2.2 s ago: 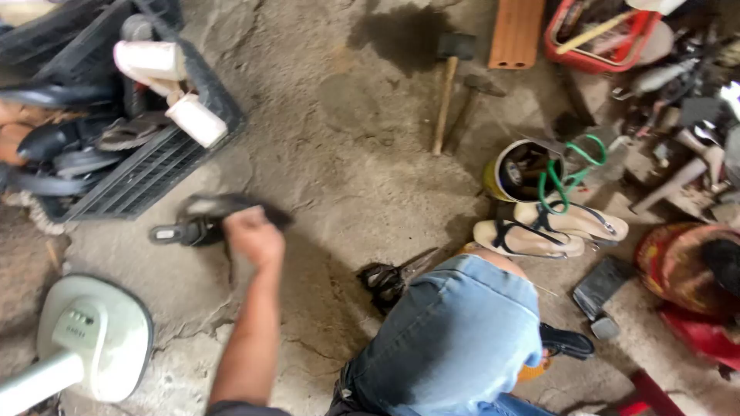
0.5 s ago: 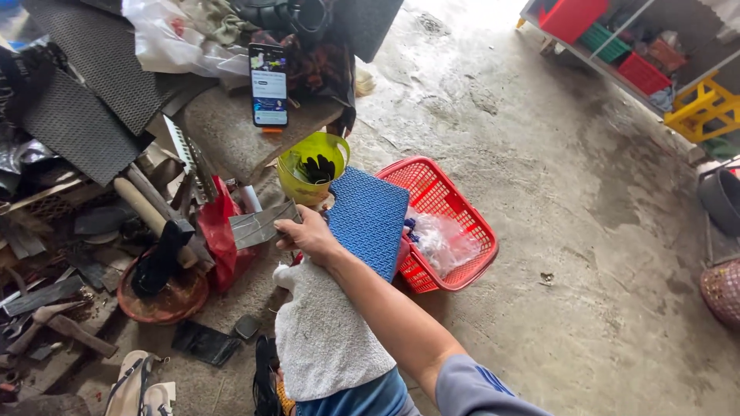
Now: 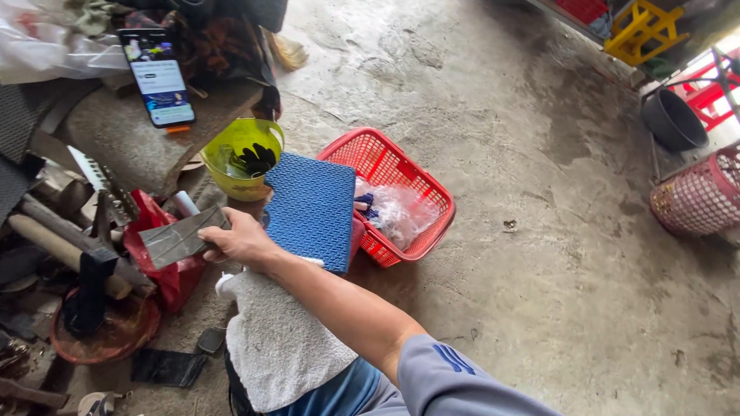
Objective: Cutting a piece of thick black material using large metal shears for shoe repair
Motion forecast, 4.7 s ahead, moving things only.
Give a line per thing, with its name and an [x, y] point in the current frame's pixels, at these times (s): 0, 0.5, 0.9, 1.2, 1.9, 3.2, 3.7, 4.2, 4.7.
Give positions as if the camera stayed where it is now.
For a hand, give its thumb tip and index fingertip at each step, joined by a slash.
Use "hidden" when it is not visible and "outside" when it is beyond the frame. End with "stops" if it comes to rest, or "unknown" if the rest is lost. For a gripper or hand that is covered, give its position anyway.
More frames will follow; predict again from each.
thick black rubber piece: [183, 238] [155, 340] outside outside outside [198, 397] [183, 415] outside outside
right hand: [199, 233]/[204, 228] [174, 335]/[172, 338] outside outside outside [217, 410]/[214, 385] outside outside outside

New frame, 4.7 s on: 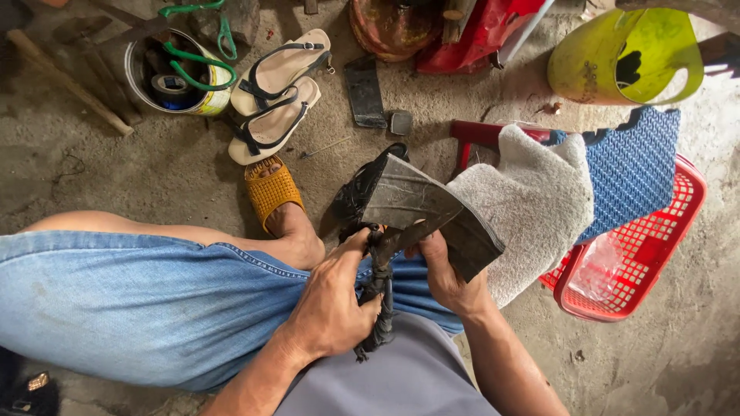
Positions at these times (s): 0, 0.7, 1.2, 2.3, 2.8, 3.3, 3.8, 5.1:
thick black rubber piece: [435, 213] [434, 226] [434, 228] [429, 227] [441, 233] [439, 235] [448, 210] [433, 231]
large metal shears with wrapped handles: [384, 257] [385, 260] [389, 263] [386, 268] [393, 268] [389, 279] [404, 248] [387, 268]
left hand: [378, 297]/[371, 228] [380, 291]/[374, 233] [385, 286]/[384, 240] [386, 297]/[380, 230] [384, 287]/[389, 254] [392, 299]/[384, 249] [394, 289]/[390, 220] [383, 286]/[379, 258]
right hand: [426, 225]/[412, 247] [427, 237]/[414, 259] [428, 238]/[413, 255] [424, 247]/[404, 256] [429, 237]/[410, 218] [434, 256]/[404, 274] [440, 221]/[414, 242] [428, 244]/[412, 238]

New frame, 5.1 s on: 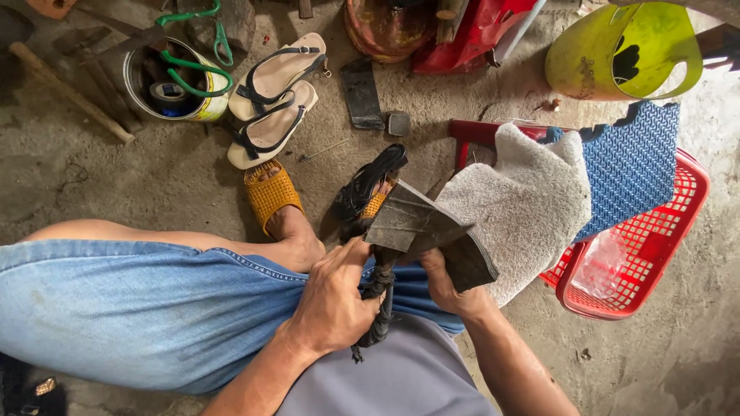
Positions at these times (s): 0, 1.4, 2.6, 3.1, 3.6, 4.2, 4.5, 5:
thick black rubber piece: [430, 231] [421, 215] [430, 222] [428, 221] [417, 225] [416, 225] [406, 231] [398, 223]
large metal shears with wrapped handles: [385, 268] [388, 254] [395, 259] [395, 255] [384, 260] [388, 265] [374, 266] [376, 262]
left hand: [382, 287]/[377, 258] [389, 287]/[381, 234] [390, 286]/[388, 247] [386, 278]/[382, 228] [382, 285]/[378, 250] [381, 291]/[373, 272] [377, 285]/[367, 262] [375, 290]/[366, 268]
right hand: [425, 244]/[410, 238] [418, 231]/[402, 213] [425, 234]/[407, 219] [427, 232]/[411, 240] [414, 242]/[409, 250] [419, 236]/[429, 238] [404, 250]/[402, 257] [401, 232]/[413, 235]

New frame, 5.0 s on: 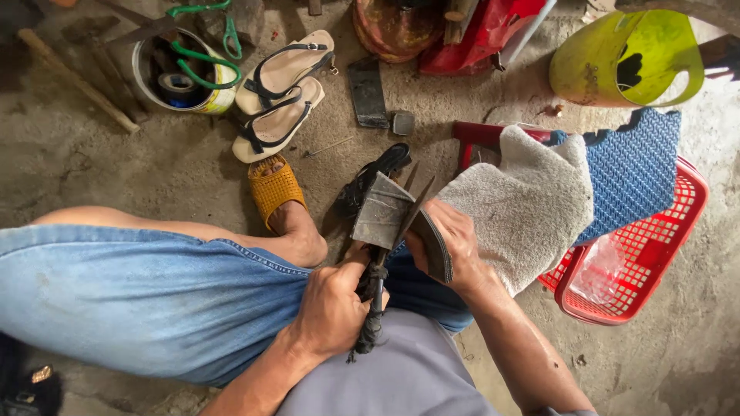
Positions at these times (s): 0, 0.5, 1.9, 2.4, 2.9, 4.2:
thick black rubber piece: [402, 222] [386, 207] outside [377, 49] [352, 16] [430, 23]
large metal shears with wrapped handles: [379, 261] [353, 241] [374, 13] [335, 46] hidden [355, 111]
blue foam mat: [630, 169] hidden [592, 172] [575, 183] [445, 387] hidden
left hand: [378, 289]/[370, 266] [358, 272]/[362, 240] [359, 72]/outside [313, 58]/[335, 39] [306, 10]/[332, 6] [355, 180]/[366, 124]
right hand: [406, 230]/[417, 233] [412, 254]/[418, 204] [605, 235]/[609, 248] [656, 196]/[652, 209] [481, 402]/[486, 398] [532, 333]/[517, 319]

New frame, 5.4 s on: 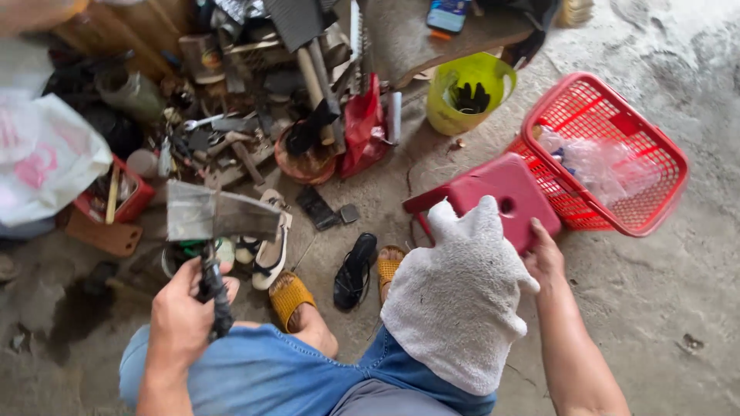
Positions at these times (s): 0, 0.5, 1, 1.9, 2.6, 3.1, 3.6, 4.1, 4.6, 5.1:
thick black rubber piece: [222, 214] [233, 196] [282, 280] [306, 270] [326, 275] [325, 288] [323, 287] [322, 280] [328, 272] [326, 272]
large metal shears with wrapped handles: [212, 263] [236, 256] [283, 341] [312, 314] [329, 315] [328, 319] [331, 321] [338, 315] [333, 303] [338, 302]
dark red plastic stool: [499, 202] [564, 244] stops
left hand: [233, 289]/[226, 267] [257, 274]/[247, 256] [309, 374]/[303, 336] [315, 338]/[299, 298] [339, 338]/[323, 303] [343, 337]/[327, 319] [346, 332]/[329, 317] [353, 324]/[336, 318] [341, 328]/[328, 294] [345, 324]/[335, 303]
right hand: [530, 219]/[531, 217] [574, 295]/[602, 301] [418, 335]/[407, 282] [311, 274]/[310, 278] [334, 277]/[331, 280] [331, 293]/[327, 291] [329, 292]/[326, 283] [331, 281]/[325, 275] [339, 273]/[334, 270] [337, 276]/[332, 267]

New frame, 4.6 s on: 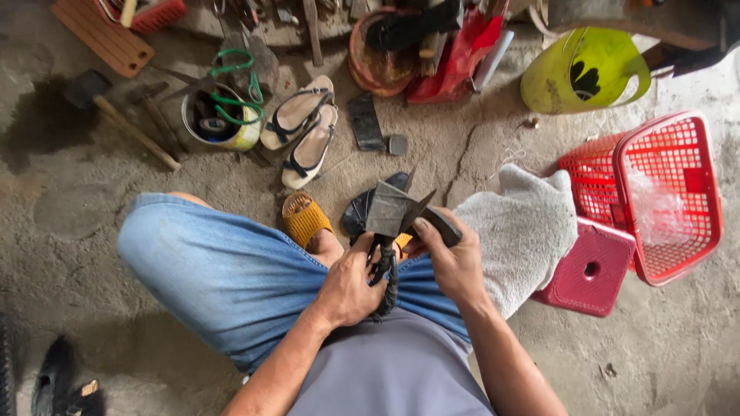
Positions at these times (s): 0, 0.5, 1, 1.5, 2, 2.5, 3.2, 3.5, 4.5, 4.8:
thick black rubber piece: [407, 215] [405, 214] [409, 217] [405, 219] [414, 221] [409, 219] [410, 230] [415, 228] [405, 226] [421, 212]
large metal shears with wrapped handles: [387, 245] [388, 244] [386, 252] [389, 252] [394, 255] [391, 255] [394, 265] [396, 263] [389, 263] [405, 246]
left hand: [389, 273]/[383, 232] [389, 269]/[382, 243] [389, 266]/[380, 251] [395, 262]/[386, 251] [411, 260]/[388, 256] [387, 274]/[388, 237] [396, 282]/[390, 266] [398, 273]/[391, 257] [401, 265]/[384, 261] [404, 269]/[399, 240]
right hand: [419, 222]/[413, 215] [416, 224]/[412, 212] [418, 228]/[416, 216] [415, 230]/[413, 218] [422, 223]/[417, 210] [418, 231]/[416, 221] [423, 243]/[418, 241] [430, 234]/[424, 224] [416, 231]/[411, 224] [423, 212]/[417, 206]

